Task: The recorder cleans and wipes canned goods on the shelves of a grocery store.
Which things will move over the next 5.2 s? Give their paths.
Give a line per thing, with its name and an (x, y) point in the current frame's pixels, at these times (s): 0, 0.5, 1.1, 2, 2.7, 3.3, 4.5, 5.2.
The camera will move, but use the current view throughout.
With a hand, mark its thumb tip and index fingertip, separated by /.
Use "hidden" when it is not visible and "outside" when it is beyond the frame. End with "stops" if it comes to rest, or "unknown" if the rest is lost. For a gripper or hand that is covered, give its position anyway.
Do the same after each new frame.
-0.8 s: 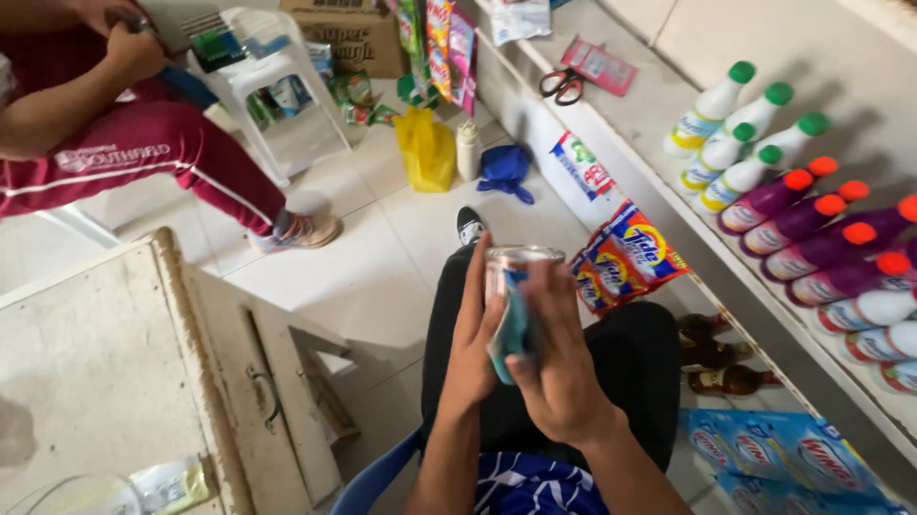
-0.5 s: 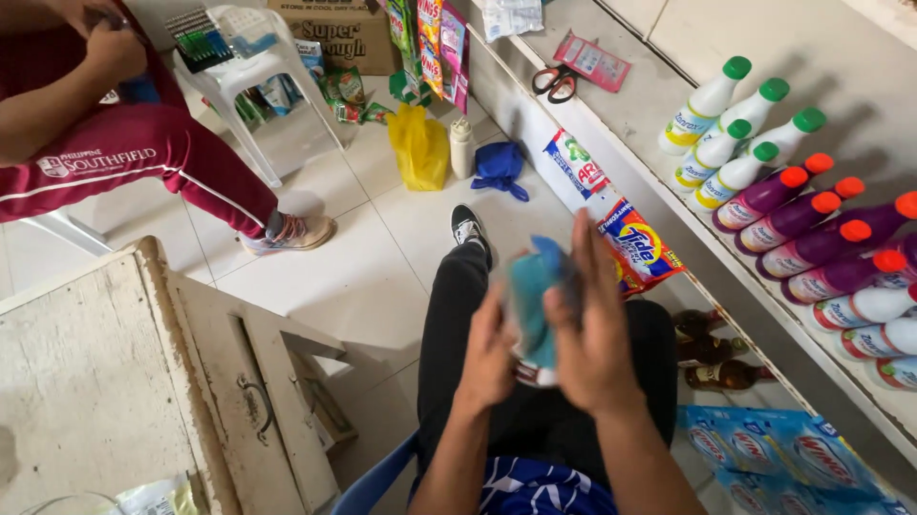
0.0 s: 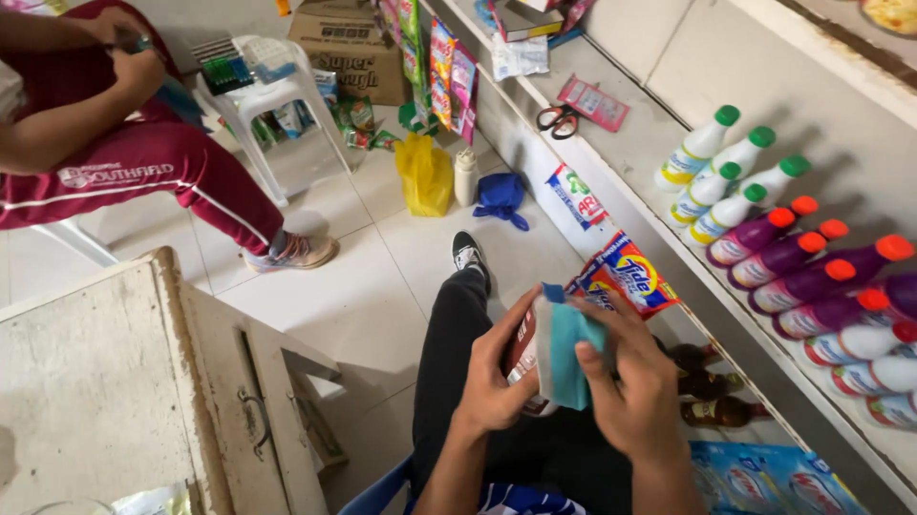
brown Alpine milk can: (533, 358) (549, 364) (568, 351) (540, 274) (552, 273) (551, 298) (559, 305) (547, 303)
blue and teal cleaning cloth: (569, 351) (592, 360) (616, 364) (571, 312) (577, 302) (585, 332) (563, 327) (552, 325)
left hand: (545, 375)/(537, 295) (562, 387)/(558, 310) (574, 376)/(568, 296) (520, 301)/(516, 268) (515, 284)/(539, 272) (538, 311)/(519, 246) (529, 276)/(557, 300) (514, 290)/(547, 295)
right hand: (575, 348)/(576, 329) (596, 354)/(589, 322) (635, 374)/(604, 336) (573, 333)/(603, 277) (562, 344)/(584, 295) (589, 346)/(592, 297) (571, 334)/(581, 288) (556, 335)/(579, 285)

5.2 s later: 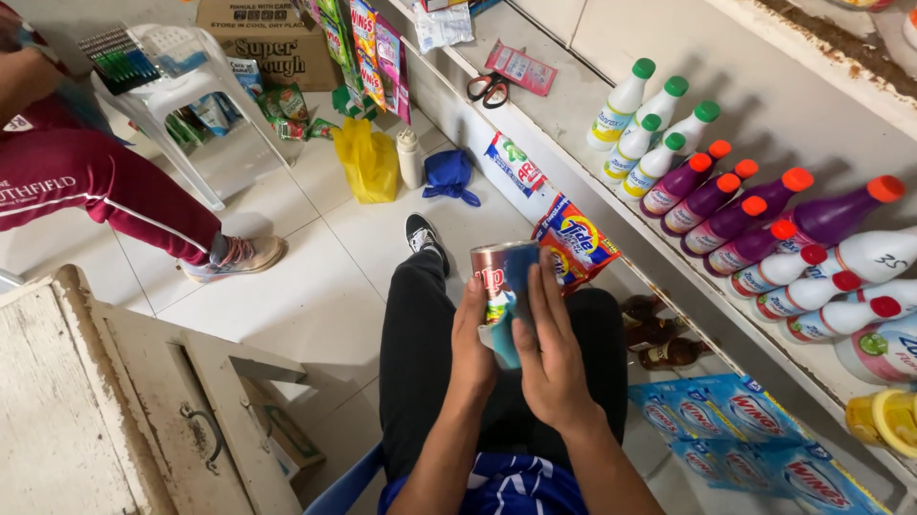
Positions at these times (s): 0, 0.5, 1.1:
brown Alpine milk can: (504, 293) (541, 279) (538, 203)
blue and teal cleaning cloth: (512, 315) (583, 293) (567, 294)
left hand: (470, 285)/(505, 284) (566, 309)/(522, 257) (549, 232)/(528, 190)
right hand: (516, 324)/(533, 270) (604, 266)/(581, 286) (609, 273)/(592, 267)

